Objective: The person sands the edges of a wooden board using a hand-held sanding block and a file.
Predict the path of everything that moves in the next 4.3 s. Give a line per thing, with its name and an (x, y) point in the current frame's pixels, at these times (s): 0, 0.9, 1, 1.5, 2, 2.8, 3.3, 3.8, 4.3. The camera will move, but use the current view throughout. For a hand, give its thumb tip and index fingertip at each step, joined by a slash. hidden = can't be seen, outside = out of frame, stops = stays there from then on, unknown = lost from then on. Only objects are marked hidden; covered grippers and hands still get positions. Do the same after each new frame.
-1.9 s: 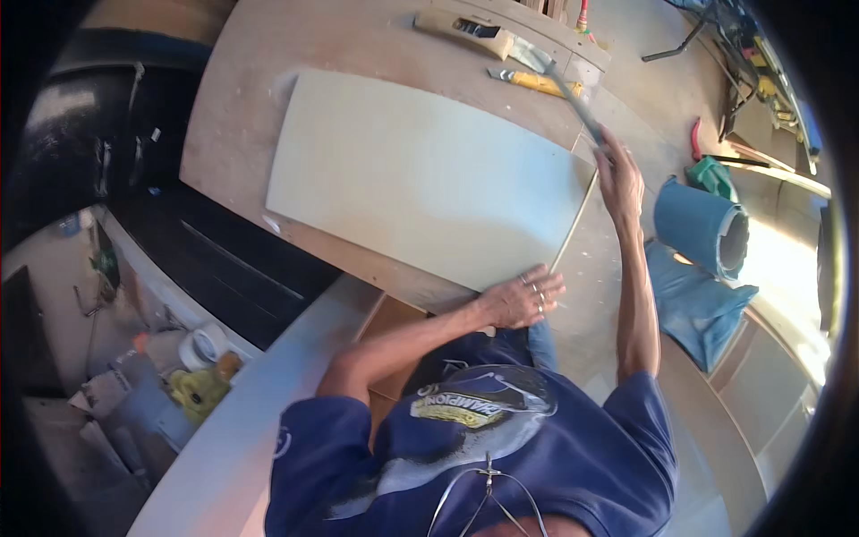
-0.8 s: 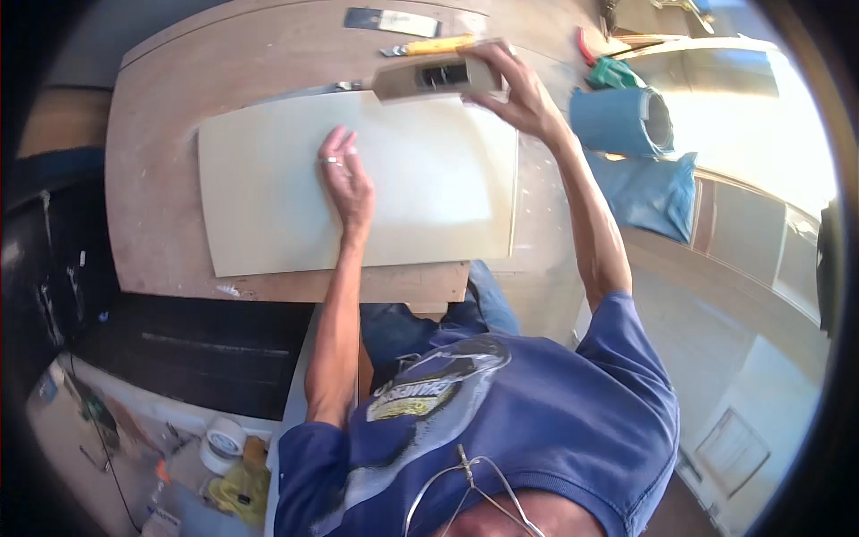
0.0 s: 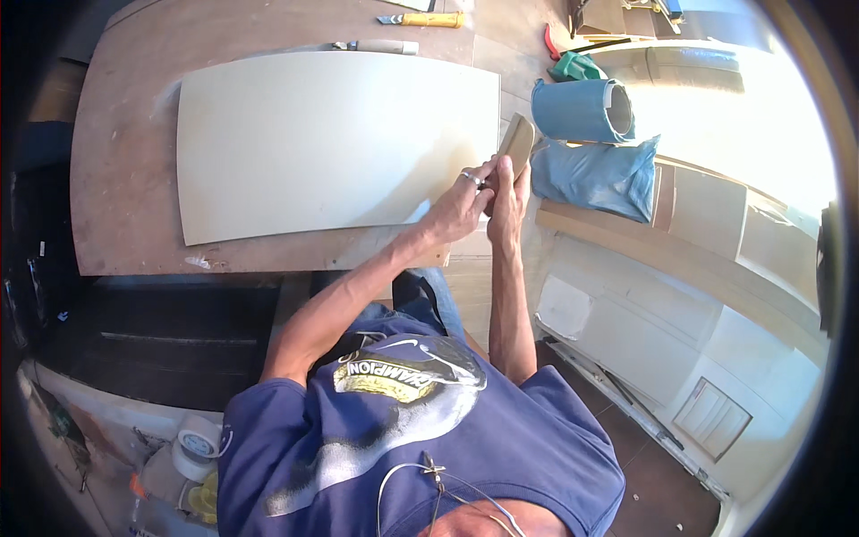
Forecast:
wooden hand plane: (510, 154) (515, 77) (511, 64) (510, 79) (514, 69) (510, 86) (504, 96) (502, 122) (498, 171)
left hand: (493, 192)/(496, 160) (445, 75)/(440, 62) (446, 76)/(440, 64) (441, 77)/(436, 64) (443, 74)/(439, 62) (435, 79)/(429, 66) (433, 86)/(425, 72) stops
right hand: (502, 161)/(511, 150) (497, 78)/(532, 70) (496, 64)/(529, 55) (495, 83)/(527, 71) (499, 80)/(532, 68) (495, 91)/(528, 78) (494, 101)/(525, 85) (491, 128)/(524, 114) (485, 176)/(518, 160)

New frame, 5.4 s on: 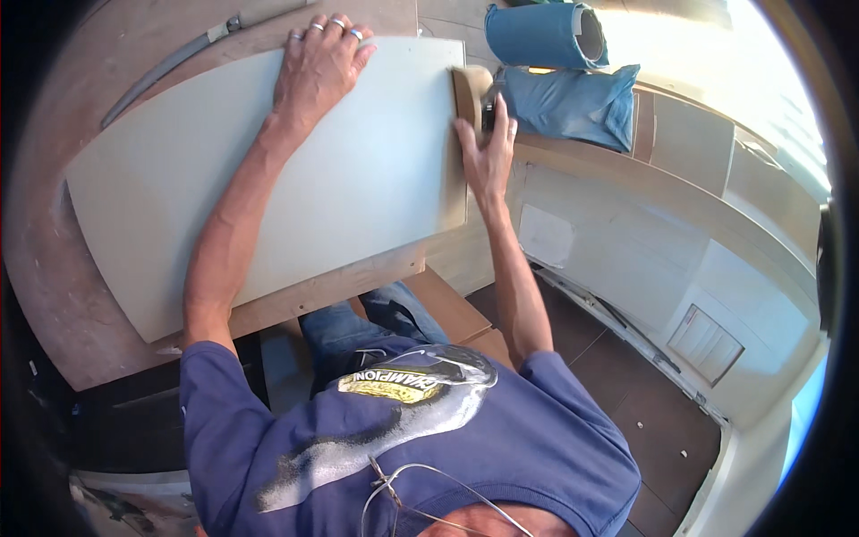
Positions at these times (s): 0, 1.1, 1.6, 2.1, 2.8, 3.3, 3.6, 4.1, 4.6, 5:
wooden hand plane: (475, 107) (478, 177) (474, 156) (472, 190) (474, 161) (471, 210) (470, 233) (503, 235) (460, 229) (497, 199)
left hand: (371, 51)/(363, 33) (365, 59)/(352, 41) (363, 53)/(351, 38) (364, 53)/(351, 37) (372, 49)/(359, 37) (362, 52)/(349, 39) (375, 58)/(363, 48) (371, 72)/(379, 56) (444, 206)/(436, 189) (518, 168)/(503, 144)
right hand: (457, 123)/(501, 97) (460, 194)/(501, 170) (453, 172)/(496, 144) (453, 209)/(492, 183) (458, 179)/(496, 156) (453, 231)/(491, 207) (454, 251)/(488, 231) (499, 236)/(511, 230) (461, 230)/(466, 221) (478, 211)/(510, 200)

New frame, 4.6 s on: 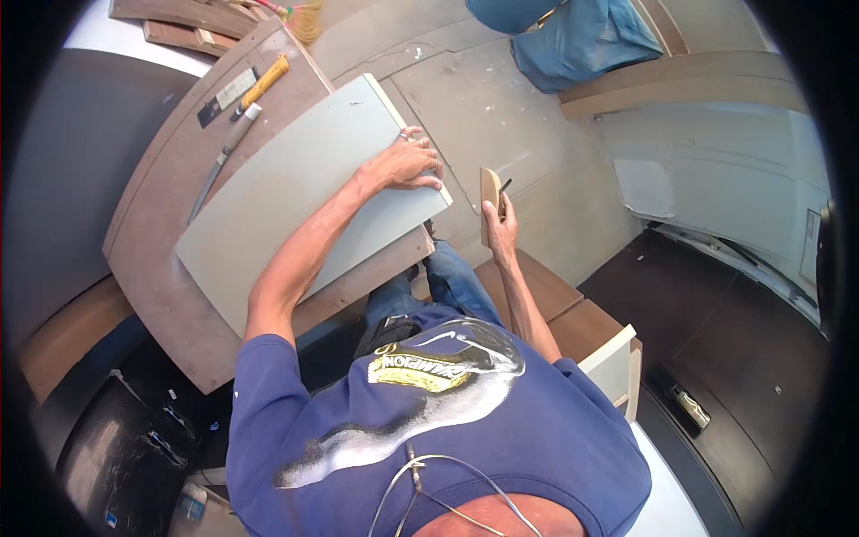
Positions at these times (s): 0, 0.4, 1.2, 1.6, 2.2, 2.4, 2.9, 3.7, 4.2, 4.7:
wooden hand plane: (491, 203) (480, 160) (529, 150) (528, 146) (539, 142) (552, 144) (529, 130) (484, 146) (476, 181) (367, 84)
left hand: (439, 188)/(435, 176) (462, 124)/(457, 111) (534, 166)/(535, 142) (518, 144)/(511, 144) (549, 161)/(548, 158) (537, 154)/(542, 149) (499, 87)/(534, 106) (450, 94)/(500, 107) (448, 152)/(476, 146) (306, 112)/(298, 103)
right hand: (485, 203)/(500, 194) (464, 178)/(498, 155) (552, 172)/(534, 147) (551, 167)/(531, 140) (561, 162)/(546, 137) (571, 163)/(548, 138) (517, 164)/(550, 143) (587, 181)/(594, 173) (459, 202)/(498, 161) (362, 104)/(386, 72)

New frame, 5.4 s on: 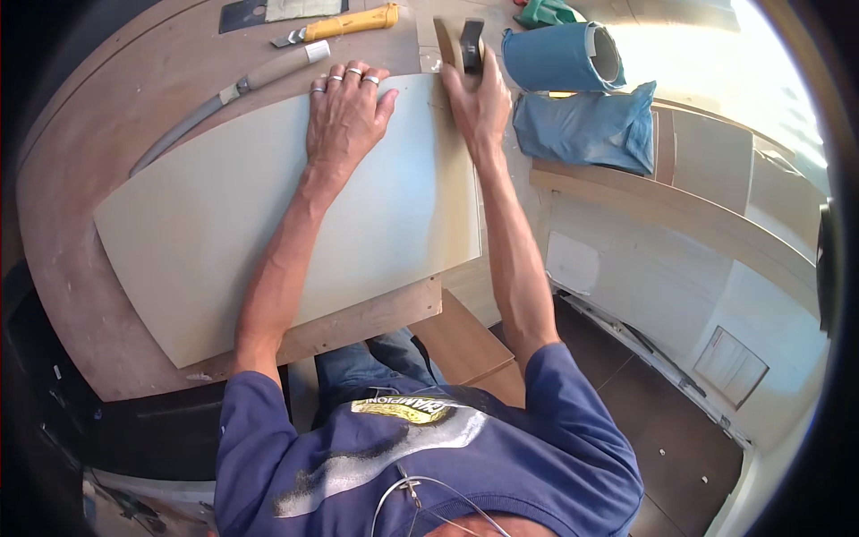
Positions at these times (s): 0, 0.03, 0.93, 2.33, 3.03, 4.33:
wooden hand plane: (459, 51) (459, 66) (465, 48) (470, 90) (485, 214) (500, 242)
right hand: (448, 72)/(489, 50) (447, 86)/(488, 63) (448, 73)/(485, 51) (457, 118)/(497, 91) (468, 224)/(506, 194) (484, 264)/(514, 240)

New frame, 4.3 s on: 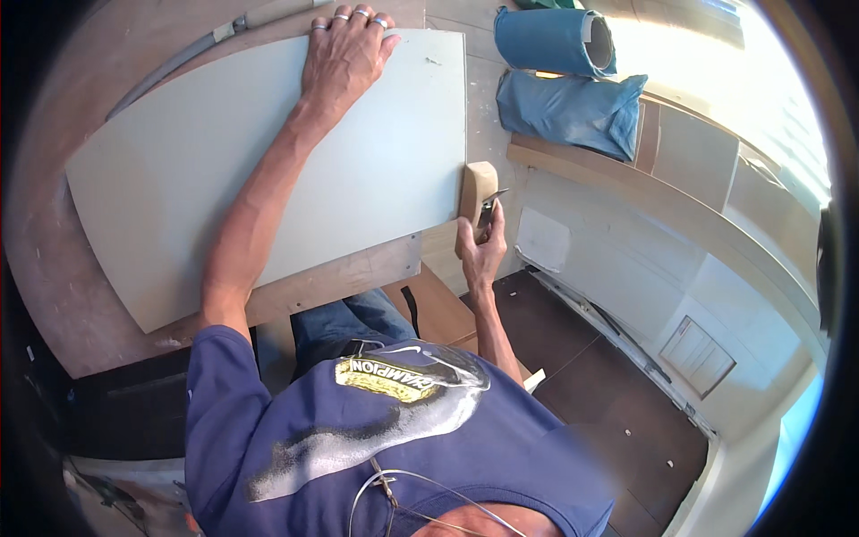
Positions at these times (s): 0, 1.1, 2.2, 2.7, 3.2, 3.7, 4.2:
wooden hand plane: (479, 199) (467, 3) (470, 111) (467, 37) (475, 9) (474, 43) (469, 189)
right hand: (463, 219)/(493, 198) (451, 20)/outside (452, 124)/(496, 95) (451, 47)/(497, 22) (453, 32)/(497, 10) (455, 61)/(502, 33) (452, 198)/(493, 170)

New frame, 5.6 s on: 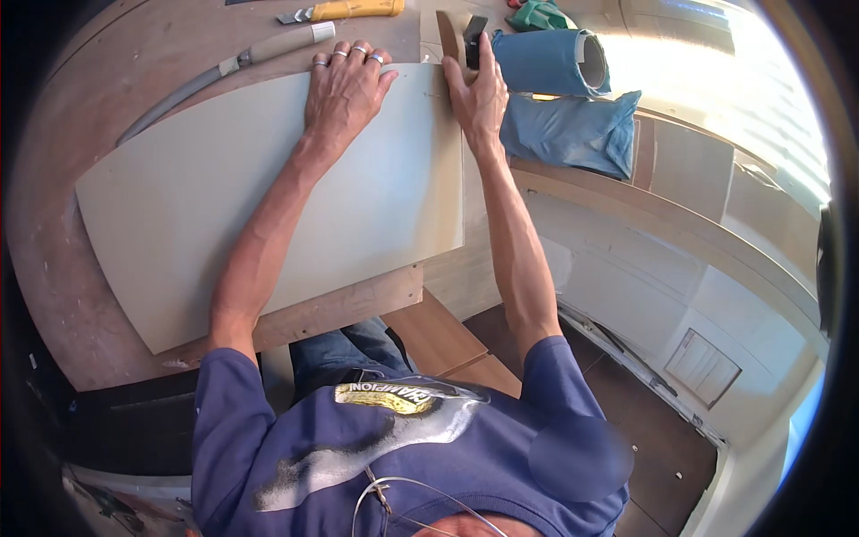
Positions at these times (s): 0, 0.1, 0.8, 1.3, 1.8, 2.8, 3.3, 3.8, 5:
wooden hand plane: (460, 46) (455, 65) (465, 50) (470, 227) (503, 235) (523, 263) (534, 202) (521, 187) (473, 193)
left hand: (392, 74)/(380, 59) (389, 75)/(376, 60) (394, 72)/(382, 57) (393, 70)/(380, 55) (370, 68)/(364, 53) (534, 247)/(542, 231) (537, 215)/(543, 211) (536, 171)/(525, 165) (506, 157)/(490, 183)
right hand: (444, 66)/(487, 38) (443, 87)/(484, 57) (449, 71)/(492, 44) (453, 243)/(490, 217) (485, 243)/(525, 232) (535, 280)/(523, 255) (553, 221)/(542, 196) (536, 200)/(519, 179) (505, 223)/(541, 196)

